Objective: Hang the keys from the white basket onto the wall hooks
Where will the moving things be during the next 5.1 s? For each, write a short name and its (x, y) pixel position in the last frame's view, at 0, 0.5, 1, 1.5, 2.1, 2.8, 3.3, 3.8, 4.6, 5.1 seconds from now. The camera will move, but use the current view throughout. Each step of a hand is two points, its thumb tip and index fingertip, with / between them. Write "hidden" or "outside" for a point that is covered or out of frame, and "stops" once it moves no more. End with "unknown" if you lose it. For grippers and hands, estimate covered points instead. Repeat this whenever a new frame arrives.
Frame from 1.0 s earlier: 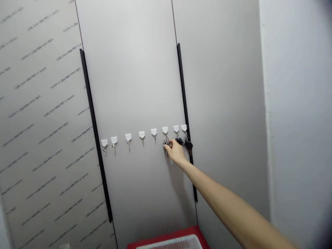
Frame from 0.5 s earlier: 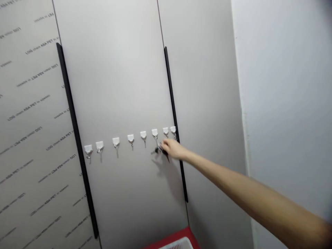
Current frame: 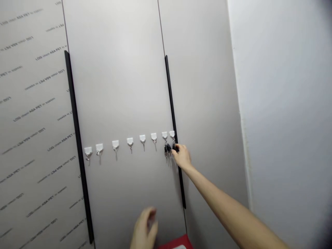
bunch of black-headed keys: (168, 150) (180, 135) (174, 194) outside hidden hidden hidden hidden hidden hidden
keys with dark reddish-black fob: (175, 148) (176, 136) (174, 134) (166, 248) hidden hidden hidden hidden hidden hidden
large black key fob with clip: hidden hidden hidden hidden hidden hidden outside outside outside (115, 247)
left hand: (157, 204)/(158, 194) (171, 138)/(171, 140) unknown
right hand: (173, 150)/(174, 146) (178, 134)/(175, 135) (174, 131)/(172, 133) outside (150, 174)/(149, 197) outside outside outside outside (130, 245)/outside

